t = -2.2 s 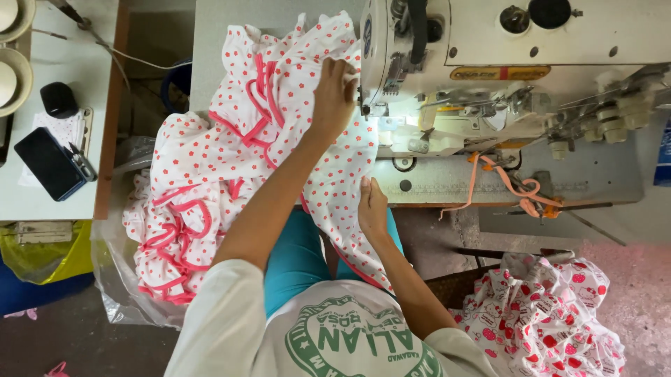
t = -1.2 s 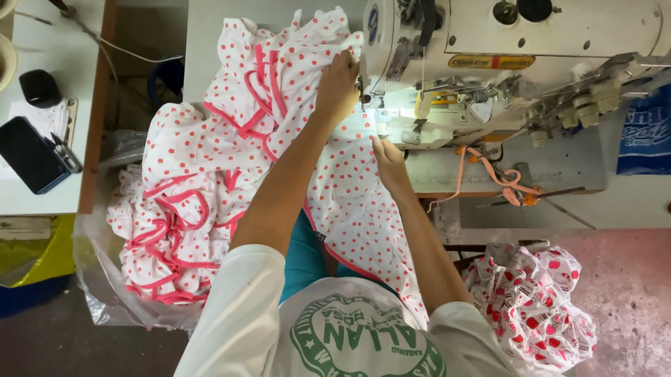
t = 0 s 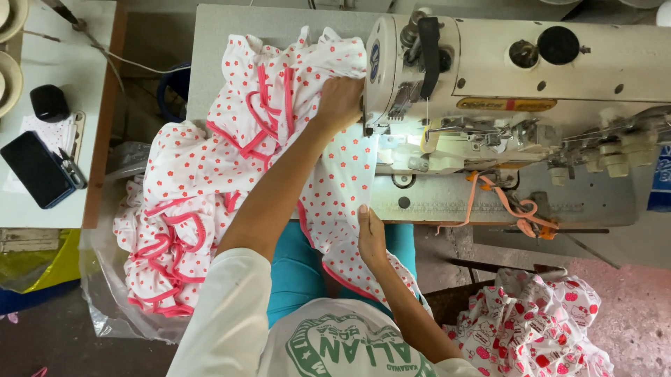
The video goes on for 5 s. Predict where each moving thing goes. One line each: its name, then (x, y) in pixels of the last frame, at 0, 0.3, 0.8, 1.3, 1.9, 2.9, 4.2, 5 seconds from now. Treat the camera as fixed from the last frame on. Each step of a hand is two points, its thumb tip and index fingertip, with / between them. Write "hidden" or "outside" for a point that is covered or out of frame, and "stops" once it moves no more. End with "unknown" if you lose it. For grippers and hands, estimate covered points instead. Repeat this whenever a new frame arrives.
white floral garment with pink trim: (335, 194) (338, 189) (336, 194) (340, 199) (339, 195) (341, 187) (334, 144) (329, 166)
left hand: (366, 98)/(361, 98) (355, 88)/(357, 92) (350, 94)/(356, 101) (348, 92)/(357, 100) (351, 88)/(357, 96) (310, 193)/(302, 189) (286, 51)/(275, 66) (270, 147)/(264, 153)
right hand: (361, 206)/(349, 219) (365, 206)/(354, 216) (368, 206)/(367, 224) (369, 208)/(370, 228) (364, 208)/(362, 227) (376, 180)/(369, 195) (376, 194)/(374, 213) (383, 252)/(375, 279)

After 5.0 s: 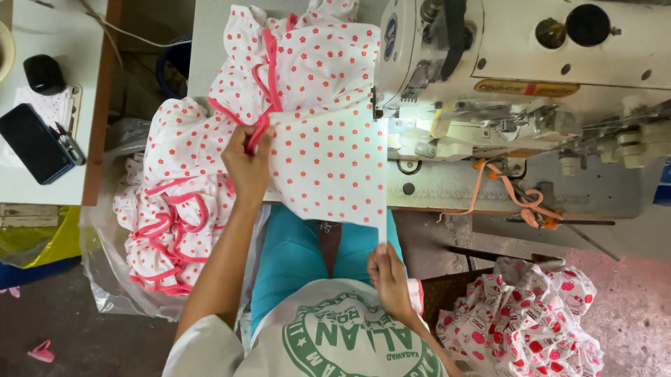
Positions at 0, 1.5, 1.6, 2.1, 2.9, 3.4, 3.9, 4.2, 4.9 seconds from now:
white floral garment with pink trim: (330, 152) (325, 101) (325, 101) (325, 101) (325, 101) hidden hidden hidden hidden
white floral garment with pink trim: (415, 295) (386, 263) (362, 237) (354, 194) (354, 199) (344, 170) (342, 146) (344, 140) (336, 146)
left hand: (269, 130)/(263, 136) (389, 211)/(391, 179) (342, 170)/(337, 151) (322, 140)/(319, 145) (335, 128)/(325, 125) (339, 77)/(321, 79) (345, 8)/(319, 3) (320, 183)/(307, 172) (289, 93)/(283, 93)
right hand: (381, 240)/(373, 267) (409, 295)/(402, 280) (428, 290)/(426, 293) (389, 178)/(382, 179) (383, 207)/(376, 220) (377, 189)/(374, 208) (375, 180)/(372, 200) (379, 161)/(370, 170) (379, 181)/(371, 192)

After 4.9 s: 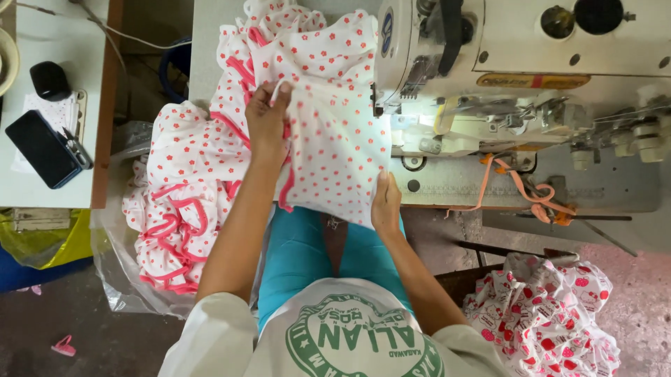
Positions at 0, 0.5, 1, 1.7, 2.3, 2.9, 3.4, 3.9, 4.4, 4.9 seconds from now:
white floral garment with pink trim: (333, 141) (332, 139) (341, 118) (356, 92) (341, 104) (341, 104) (341, 104) (341, 104) hidden hidden
white floral garment with pink trim: hidden hidden hidden (393, 257) (344, 239) (363, 204) (354, 214) (354, 194) (345, 179) (341, 151)
left hand: (287, 88)/(281, 89) (288, 179)/(281, 181) (279, 118)/(272, 123) (308, 70)/(275, 47) (327, 195)/(324, 165) (338, 152)/(330, 155) (333, 138)/(330, 125) (332, 121)/(326, 119) (331, 90)/(322, 90) (331, 46)/(311, 39)
right hand: (382, 175)/(374, 187) (385, 178)/(374, 185) (386, 220)/(376, 242) (387, 166)/(380, 173) (398, 301)/(388, 297) (401, 176)/(400, 175) (394, 223)/(372, 226) (389, 196)/(380, 208) (382, 175)/(374, 190) (380, 165)/(380, 184)

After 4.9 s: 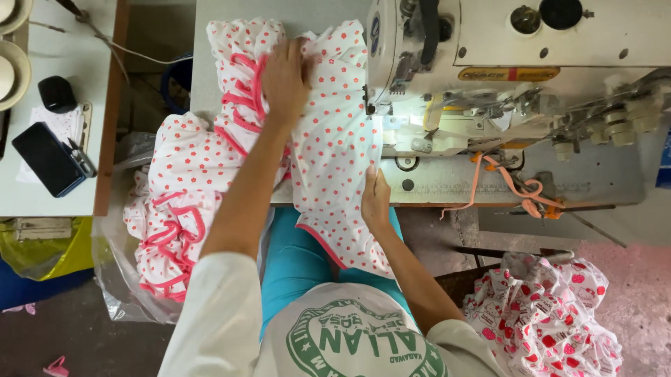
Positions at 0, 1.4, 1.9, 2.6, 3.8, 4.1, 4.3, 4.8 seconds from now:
white floral garment with pink trim: (333, 157) (326, 129) (325, 151) (322, 102) (310, 101) stops
white floral garment with pink trim: hidden hidden hidden (393, 266) (347, 203) (337, 199) (345, 218) (343, 193)
left hand: (321, 60)/(302, 54) (307, 139)/(268, 113) (265, 157)/(262, 166) (266, 68)/(255, 76) (323, 158)/(319, 148) (309, 134)/(303, 130) (319, 146)/(311, 143) (323, 116)/(314, 116)
right hand: (372, 169)/(372, 188) (374, 168)/(368, 185) (387, 230)/(380, 252) (379, 165)/(370, 188) (387, 179)/(389, 176) (386, 191)/(378, 197) (390, 228)/(376, 234) (380, 197)/(376, 212)

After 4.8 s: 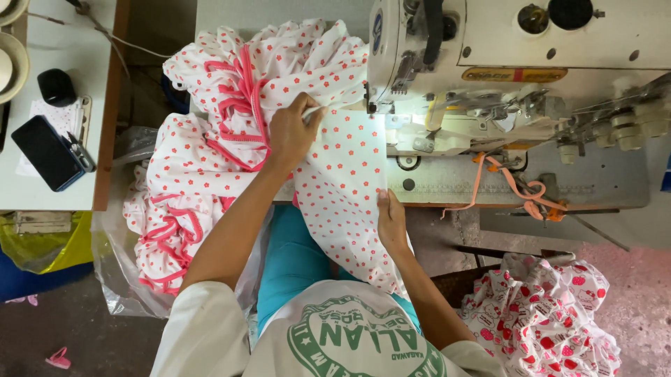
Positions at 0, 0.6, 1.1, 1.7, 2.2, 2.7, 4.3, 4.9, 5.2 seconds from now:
white floral garment with pink trim: (344, 188) (335, 146) (335, 149) (331, 142) (333, 143) (329, 138) (318, 99) stops
white floral garment with pink trim: hidden hidden hidden hidden hidden (421, 291) (354, 216) (351, 200) (346, 215)
left hand: (325, 111)/(316, 110) (311, 51)/(303, 46) (290, 164)/(283, 165) (286, 84)/(282, 94) (297, 192)/(291, 187) (281, 140)/(274, 139) (309, 122)/(340, 158) (321, 128)/(319, 126) (325, 142)/(320, 134)
right hand: (381, 193)/(376, 209) (372, 168)/(371, 188) (379, 178)/(369, 186) (381, 186)/(371, 203) (381, 156)/(374, 170) (382, 229)/(372, 248) (285, 327)/(265, 313) (390, 181)/(385, 181) (388, 232)/(373, 242)

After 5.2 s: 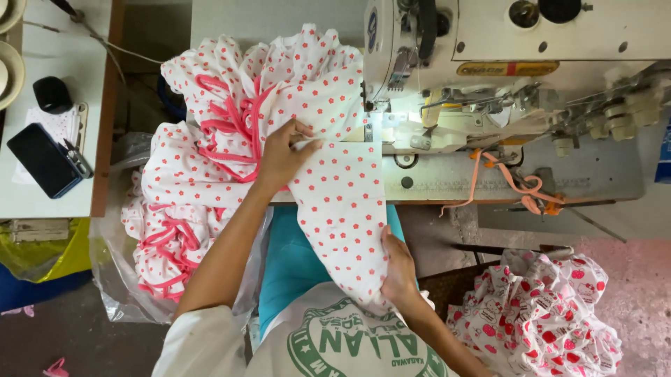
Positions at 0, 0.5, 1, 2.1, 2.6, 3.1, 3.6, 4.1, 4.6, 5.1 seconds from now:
white floral garment with pink trim: (344, 215) (346, 193) (340, 156) (336, 152) (341, 142) (340, 131) (341, 148) (339, 122) (328, 85) (323, 105)
pile of floral garments: (222, 96) (222, 96) (222, 96) (222, 96) (222, 96) (222, 96) (222, 96) (222, 96) (222, 96) (232, 130)
left hand: (321, 142)/(315, 135) (315, 123)/(309, 119) (316, 85)/(304, 85) (297, 130)/(294, 134) (300, 78)/(296, 83) (321, 104)/(291, 80) (304, 154)/(304, 157) (305, 91)/(303, 96) (297, 34)/(294, 43) (243, 162)/(192, 153)
right hand: (386, 229)/(372, 240) (383, 204)/(372, 217) (370, 186)/(369, 191) (372, 179)/(367, 188) (372, 189)/(371, 209) (371, 165)/(368, 183) (378, 189)/(370, 191) (378, 218)/(369, 235) (380, 152)/(367, 169) (357, 198)/(367, 186)

